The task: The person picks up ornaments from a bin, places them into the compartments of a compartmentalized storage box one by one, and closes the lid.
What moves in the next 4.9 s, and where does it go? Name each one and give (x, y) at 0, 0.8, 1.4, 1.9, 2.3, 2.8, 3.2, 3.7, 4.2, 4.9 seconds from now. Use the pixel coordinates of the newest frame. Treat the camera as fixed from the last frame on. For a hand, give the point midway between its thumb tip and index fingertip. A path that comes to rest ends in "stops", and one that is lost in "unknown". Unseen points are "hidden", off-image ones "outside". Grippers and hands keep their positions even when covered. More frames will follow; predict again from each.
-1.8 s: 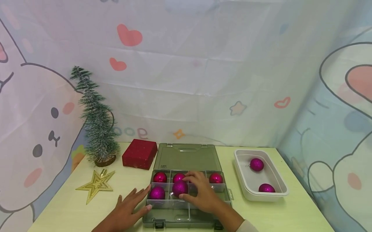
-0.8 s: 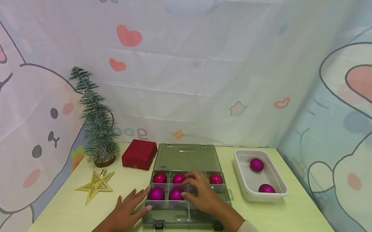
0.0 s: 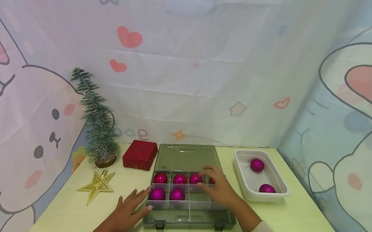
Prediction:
right hand: (196, 176) (222, 165) (236, 159) (245, 155) (249, 154) (252, 157) stops

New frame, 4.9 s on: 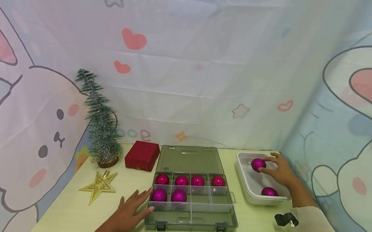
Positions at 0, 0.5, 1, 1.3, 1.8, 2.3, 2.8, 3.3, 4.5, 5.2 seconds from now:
purple glitter ball ornament: (258, 165) (257, 164) (251, 164) (244, 166) (230, 170) (216, 176) (209, 183) (204, 189) (201, 196) (200, 197)
right hand: (255, 162) (253, 162) (248, 160) (242, 163) (229, 167) (215, 172) (209, 178) (204, 184) (201, 190) (207, 184)

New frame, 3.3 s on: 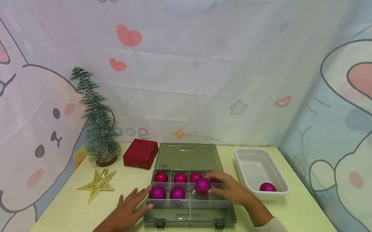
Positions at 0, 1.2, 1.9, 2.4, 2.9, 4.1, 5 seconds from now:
purple glitter ball ornament: (203, 186) (200, 193) stops
right hand: (202, 181) (199, 187) (206, 181) (223, 174) (245, 167) (261, 177) (261, 181)

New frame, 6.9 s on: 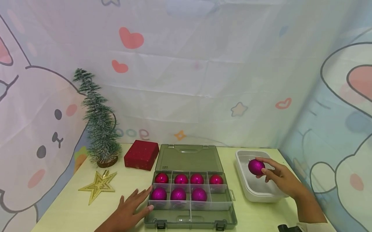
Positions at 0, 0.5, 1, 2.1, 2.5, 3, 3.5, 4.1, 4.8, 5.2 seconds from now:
purple glitter ball ornament: (256, 167) (253, 169) (246, 169) (227, 180) (225, 183) (223, 188) (221, 190) (220, 193) stops
right hand: (253, 162) (245, 167) (242, 166) (223, 175) (221, 179) (220, 183) (219, 185) (217, 187) (217, 187) (217, 181)

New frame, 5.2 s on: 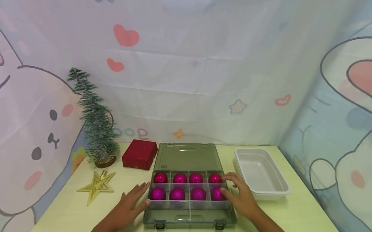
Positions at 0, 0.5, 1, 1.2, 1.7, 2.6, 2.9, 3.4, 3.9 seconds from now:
left hand: (151, 185) (153, 168) (155, 167) (154, 167) (155, 168) (155, 168) (155, 167) (155, 164) (153, 162)
right hand: (217, 180) (215, 166) (216, 165) (217, 166) (217, 167) (218, 167) (218, 166) (218, 163) (226, 158)

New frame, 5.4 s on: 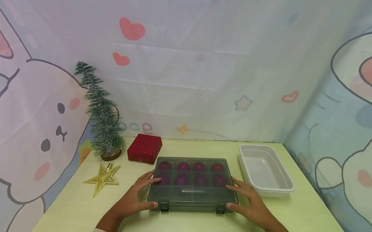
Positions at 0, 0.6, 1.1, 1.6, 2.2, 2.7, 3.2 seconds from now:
left hand: (160, 185) (166, 192) (166, 197) (166, 199) (167, 199) (167, 198) (167, 193)
right hand: (222, 190) (218, 199) (220, 201) (218, 202) (218, 201) (218, 201) (216, 198)

